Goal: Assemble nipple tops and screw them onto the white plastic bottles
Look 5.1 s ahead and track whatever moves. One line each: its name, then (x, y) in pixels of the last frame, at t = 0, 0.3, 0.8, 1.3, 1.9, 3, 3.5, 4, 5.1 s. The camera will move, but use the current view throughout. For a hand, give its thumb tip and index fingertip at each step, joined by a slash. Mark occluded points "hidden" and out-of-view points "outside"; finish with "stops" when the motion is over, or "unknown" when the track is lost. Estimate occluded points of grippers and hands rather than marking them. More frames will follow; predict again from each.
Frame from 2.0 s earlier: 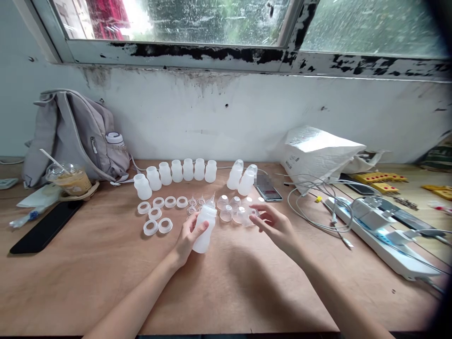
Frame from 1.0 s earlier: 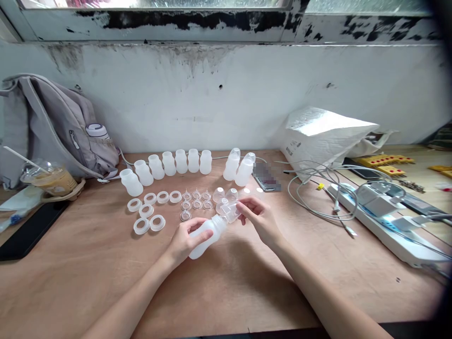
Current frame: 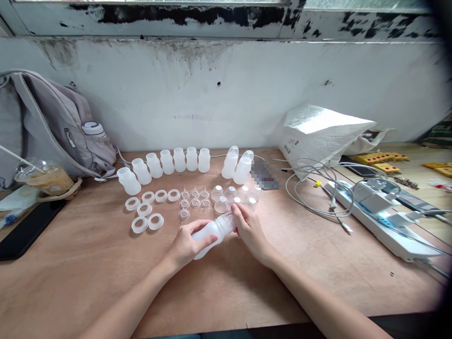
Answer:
white plastic baby bottle: (206, 239) (208, 240) (209, 238) (205, 233) (189, 212) (216, 164) stops
clear dome bottle cap: (229, 222) (230, 226) (229, 225) (220, 219) (200, 195) (218, 151) stops
white screw ring: (155, 221) (155, 221) (155, 221) (155, 221) (155, 221) hidden hidden (157, 222) (189, 215)
clear silicone nipple: (184, 214) (184, 214) (184, 214) (184, 214) (184, 214) (184, 214) (184, 214) (185, 213) (197, 226)
left hand: (217, 236)/(216, 225) (218, 239)/(216, 226) (218, 240)/(216, 229) (212, 235)/(209, 223) (190, 219)/(184, 198) (172, 206)/(177, 200) (161, 203)/(162, 204) (160, 206)/(159, 209) (192, 221)/(193, 207)
right hand: (231, 205)/(234, 220) (233, 208)/(235, 222) (232, 209)/(233, 223) (221, 203)/(220, 213) (191, 210)/(190, 190) (213, 158)/(216, 147) (212, 155)/(211, 142) (183, 220)/(184, 211) (206, 228)/(197, 221)

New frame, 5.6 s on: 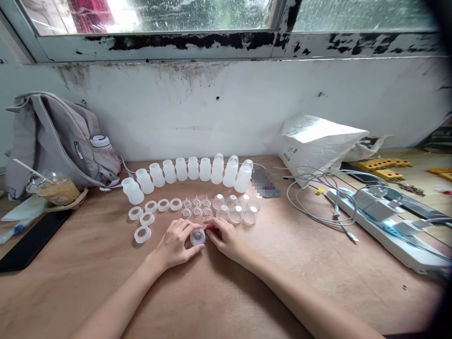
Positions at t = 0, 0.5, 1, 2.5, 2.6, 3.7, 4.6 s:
white screw ring: (198, 237) (198, 238) (199, 238) (202, 239) (202, 233) (207, 234) (208, 232)
clear silicone nipple: (198, 234) (198, 234) (199, 233) (202, 238) (202, 234) (207, 234) (208, 232)
left hand: (201, 245)/(203, 230) (203, 248)/(202, 228) (195, 231)/(198, 233) (202, 236)/(201, 239) (204, 235)/(203, 232) (204, 241)/(207, 231) (205, 237)/(206, 226)
right hand: (209, 231)/(203, 225) (210, 232)/(202, 226) (211, 238)/(201, 230) (205, 235)/(213, 243) (207, 229)/(209, 235) (211, 233)/(212, 232) (210, 227)/(211, 229)

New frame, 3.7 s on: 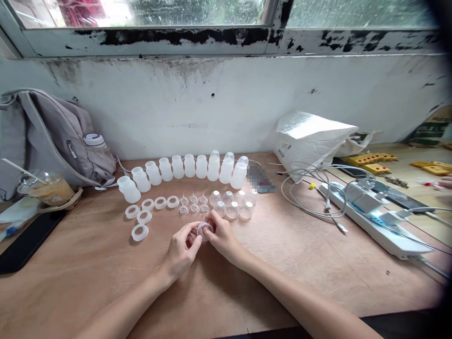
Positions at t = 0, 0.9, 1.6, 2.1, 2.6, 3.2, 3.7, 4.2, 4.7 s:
white screw ring: (204, 230) (205, 228) (198, 234) (196, 235) (197, 233) (205, 227) (201, 227) (186, 216) (183, 213)
clear silicone nipple: (204, 230) (205, 228) (198, 233) (196, 233) (197, 232) (199, 224) (194, 226) (179, 214) (176, 211)
white plastic baby bottle: (201, 167) (201, 167) (201, 167) (201, 167) (201, 167) (201, 167) (201, 167) (200, 168) (195, 175)
left hand: (202, 236)/(204, 227) (202, 233)/(203, 222) (198, 228)/(195, 230) (199, 230)/(195, 232) (199, 230)/(197, 228) (198, 229)/(189, 208) (196, 226)/(197, 221) (182, 213)/(184, 209) (178, 210)/(180, 208)
right hand: (207, 228)/(209, 228) (207, 223)/(208, 225) (203, 229)/(199, 231) (200, 231)/(198, 233) (200, 231)/(199, 231) (205, 225)/(206, 223) (203, 223)/(203, 222) (202, 171)/(199, 158) (200, 171)/(200, 171)

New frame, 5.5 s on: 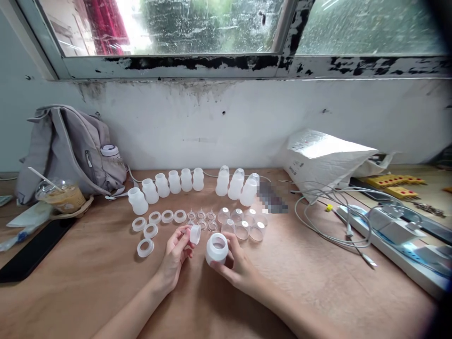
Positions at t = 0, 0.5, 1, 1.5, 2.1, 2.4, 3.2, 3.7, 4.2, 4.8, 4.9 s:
white screw ring: (195, 234) (198, 238) (200, 241) (201, 238) (199, 240) (200, 241) (199, 241) (201, 245) (201, 246) (191, 230) (188, 227)
clear silicone nipple: (189, 232) (190, 235) (192, 239) (193, 233) (192, 235) (193, 236) (191, 238) (193, 242) (193, 242) (186, 222) (183, 219)
white plastic baby bottle: (217, 250) (218, 249) (221, 248) (220, 248) (218, 253) (220, 255) (218, 251) (221, 261) (222, 262) (204, 255) (199, 251)
left hand: (190, 231)/(192, 228) (192, 233)/(193, 232) (196, 236)/(195, 238) (196, 238)/(192, 225) (194, 237)/(191, 221) (197, 237)/(193, 224) (201, 240)/(201, 234) (201, 246)/(202, 238) (201, 248)/(201, 237) (200, 242)/(202, 237) (196, 238)/(199, 231)
right hand: (215, 262)/(217, 237) (215, 258)/(216, 238) (218, 255)/(214, 236) (216, 258)/(215, 237) (213, 258)/(212, 244) (214, 255)/(213, 247) (214, 259)/(211, 239) (216, 257)/(214, 251) (218, 254)/(216, 256) (219, 241)/(215, 239) (224, 235)/(223, 226)

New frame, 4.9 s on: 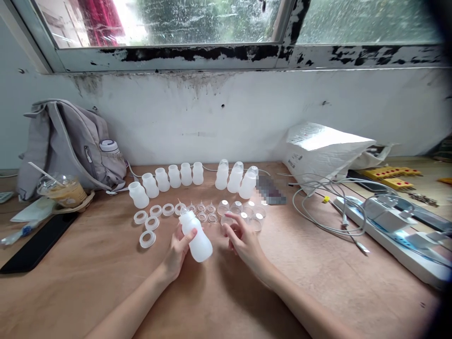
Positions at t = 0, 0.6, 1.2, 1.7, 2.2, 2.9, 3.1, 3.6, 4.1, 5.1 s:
white screw ring: (188, 218) (191, 215) (216, 229) (217, 228) (218, 230) (218, 236) (218, 234) (214, 225) (206, 169) (209, 167)
clear silicone nipple: (183, 211) (191, 206) (222, 224) (224, 224) (225, 226) (225, 233) (225, 230) (221, 221) (207, 164) hidden
white plastic baby bottle: (198, 241) (191, 238) (200, 244) (200, 243) (201, 244) (201, 249) (201, 247) (197, 236) (203, 178) (207, 177)
clear dome bottle cap: (227, 220) (222, 227) (234, 215) (225, 224) (225, 227) (226, 233) (226, 231) (221, 222) (207, 164) (208, 165)
left hand: (196, 228)/(198, 223) (199, 231)/(199, 228) (208, 241)/(207, 229) (207, 239)/(204, 229) (208, 242)/(205, 232) (209, 248)/(204, 239) (209, 247)/(204, 237) (200, 244)/(196, 226) (180, 224)/(182, 221) (181, 223)/(182, 217)
right hand: (223, 225)/(222, 217) (222, 226)/(224, 218) (240, 214)/(237, 203) (231, 220)/(227, 213) (229, 222)/(227, 219) (228, 230)/(226, 229) (227, 229)/(226, 227) (223, 225)/(220, 213) (205, 167)/(205, 161) (209, 165)/(208, 157)

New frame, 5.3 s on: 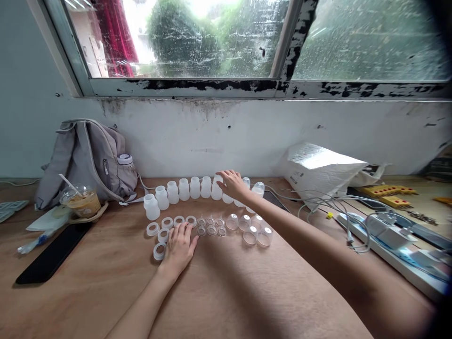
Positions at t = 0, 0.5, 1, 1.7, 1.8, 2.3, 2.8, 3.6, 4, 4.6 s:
white screw ring: (191, 221) (191, 221) (190, 235) (207, 248) (211, 252) (213, 257) (213, 260) (221, 251) (220, 258) (221, 256)
clear silicone nipple: (221, 231) (221, 231) (222, 231) (214, 260) (214, 260) (212, 256) (212, 257) (220, 251) (219, 258) (220, 256)
left hand: (195, 236)/(195, 226) (196, 237)/(195, 223) (196, 238)/(194, 239) (213, 253)/(209, 241) (218, 259)/(214, 245) (222, 268)/(218, 247) (215, 254)/(215, 255) (221, 250)/(220, 248) (219, 252)/(218, 256) (220, 253)/(220, 255)
right hand: (219, 182)/(216, 176) (231, 243)/(224, 240) (226, 249)/(220, 233) (228, 266)/(216, 262) (228, 264)/(218, 263) (231, 252)/(223, 253) (234, 255)/(222, 250) (224, 248)/(223, 249) (223, 252)/(225, 257) (224, 254)/(227, 255)

